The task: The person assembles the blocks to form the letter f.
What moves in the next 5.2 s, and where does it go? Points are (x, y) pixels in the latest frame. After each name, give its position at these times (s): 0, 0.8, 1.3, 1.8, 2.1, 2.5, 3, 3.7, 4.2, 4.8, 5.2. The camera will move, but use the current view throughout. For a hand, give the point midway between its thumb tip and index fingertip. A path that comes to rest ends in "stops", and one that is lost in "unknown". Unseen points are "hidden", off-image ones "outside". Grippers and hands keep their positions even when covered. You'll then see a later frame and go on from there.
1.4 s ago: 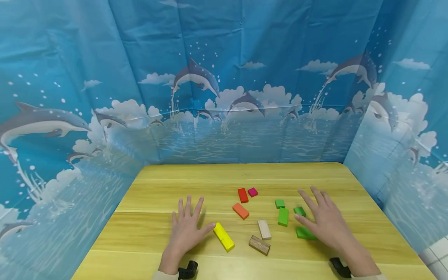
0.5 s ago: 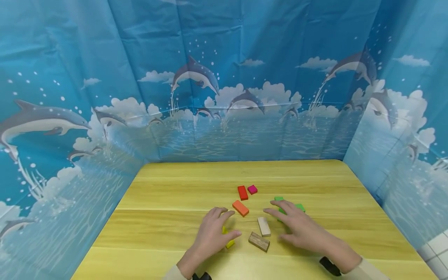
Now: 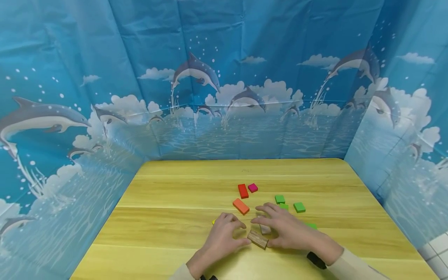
long yellow block: (214, 222) (214, 222) (214, 222) (214, 222) (214, 222) (214, 222) (218, 224) (218, 227) (221, 227) (234, 223) (239, 220)
left hand: (255, 236) (260, 241) (259, 242) (257, 241) (250, 235) (240, 227) (235, 228) (233, 232) (235, 231) (245, 226) (250, 222)
right hand: (265, 233) (260, 239) (260, 242) stops

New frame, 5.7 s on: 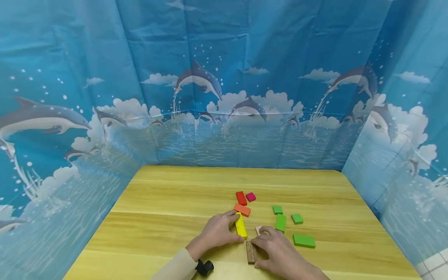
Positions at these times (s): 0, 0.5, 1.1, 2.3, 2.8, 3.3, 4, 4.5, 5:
long yellow block: (241, 226) (246, 226) (249, 228) stops
pale wooden block: (258, 230) (258, 230) (258, 230) (258, 230) (264, 236) (264, 231) (263, 217) (257, 208) (251, 208)
right hand: (258, 254) (258, 252) (259, 255) (269, 238) (270, 239) (269, 233) (267, 217) (263, 209) (257, 209)

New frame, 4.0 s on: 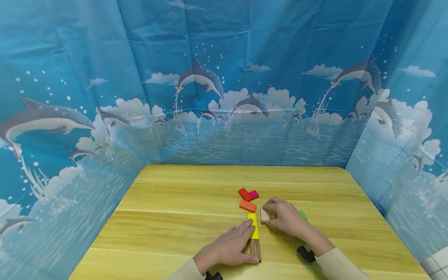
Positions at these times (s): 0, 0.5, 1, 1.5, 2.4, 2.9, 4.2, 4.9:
pale wooden block: (265, 215) (260, 206) (254, 206) stops
orange block: (248, 206) (248, 206) (242, 206) (238, 205) stops
right hand: (270, 214) (266, 207) (260, 206) (257, 206) (256, 206) stops

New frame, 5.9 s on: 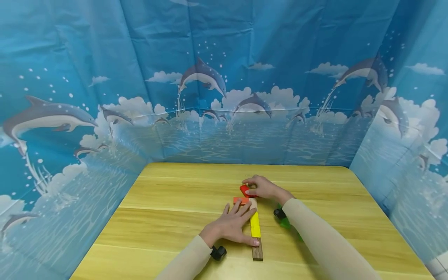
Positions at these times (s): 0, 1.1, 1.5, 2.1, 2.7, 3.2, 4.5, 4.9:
red block: (246, 191) (248, 188) (256, 186) (266, 192) (266, 201) stops
right hand: (251, 187) (251, 182) (260, 181) (272, 188) (274, 198) (273, 202) (280, 200) (286, 209)

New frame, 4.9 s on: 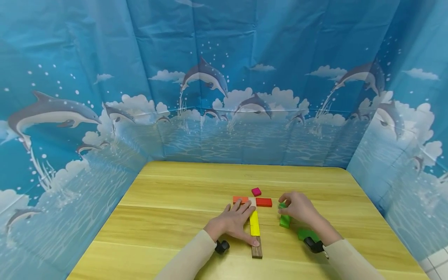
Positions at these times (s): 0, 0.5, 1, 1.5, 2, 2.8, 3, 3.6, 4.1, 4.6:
green rectangular block: (285, 219) (285, 219) (284, 217) (280, 218) (275, 202) (254, 184) (251, 182) (249, 186) (252, 191) (252, 191)
right hand: (285, 208) (287, 216) (286, 215) (283, 214) (278, 198) (259, 180) (255, 179) (253, 183) (256, 188) (257, 187)

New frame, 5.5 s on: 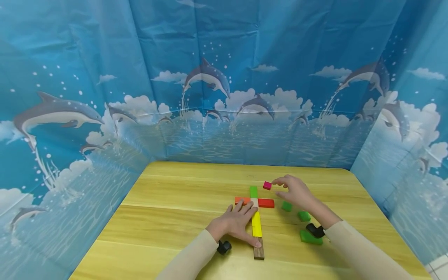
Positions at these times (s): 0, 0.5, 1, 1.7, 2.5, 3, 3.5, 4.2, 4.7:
green rectangular block: (311, 237) (311, 237) (311, 237) (311, 237) (309, 238) (305, 232) (299, 222) (286, 207) (278, 195)
right hand: (280, 189) (302, 202) (311, 221) (310, 239) (308, 237) (306, 229) (299, 218) (289, 203) (281, 190)

